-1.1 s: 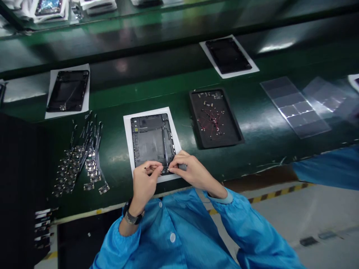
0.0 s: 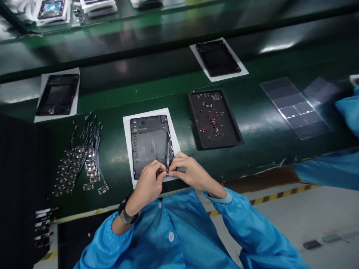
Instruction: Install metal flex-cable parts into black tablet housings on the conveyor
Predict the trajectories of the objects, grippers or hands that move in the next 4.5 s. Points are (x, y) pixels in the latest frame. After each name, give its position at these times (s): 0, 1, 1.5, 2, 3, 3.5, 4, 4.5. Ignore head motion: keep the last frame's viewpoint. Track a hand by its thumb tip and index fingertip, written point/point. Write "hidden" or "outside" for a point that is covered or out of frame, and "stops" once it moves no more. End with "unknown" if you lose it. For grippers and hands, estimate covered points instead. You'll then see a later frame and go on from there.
black tablet housing on white sheet: (151, 144) (151, 144) (152, 148) (131, 91) (111, 84) stops
flex cable with small metal board: (167, 155) (167, 156) (118, 89) stops
flex cable with small metal board: (101, 177) (101, 177) (101, 177) (101, 177) (101, 177) (101, 177) (101, 177) (109, 161)
left hand: (164, 172)/(166, 175) (163, 172)/(167, 175) (138, 123)/(139, 118) (123, 64)/(123, 67) (80, 177)/(81, 174) (92, 183)/(90, 181) (92, 181)/(91, 177) (103, 177)/(101, 175)
right hand: (167, 173)/(169, 177) (167, 172)/(168, 176) (203, 114)/(199, 117) (221, 104)/(215, 108) (207, 110)/(207, 111) unknown

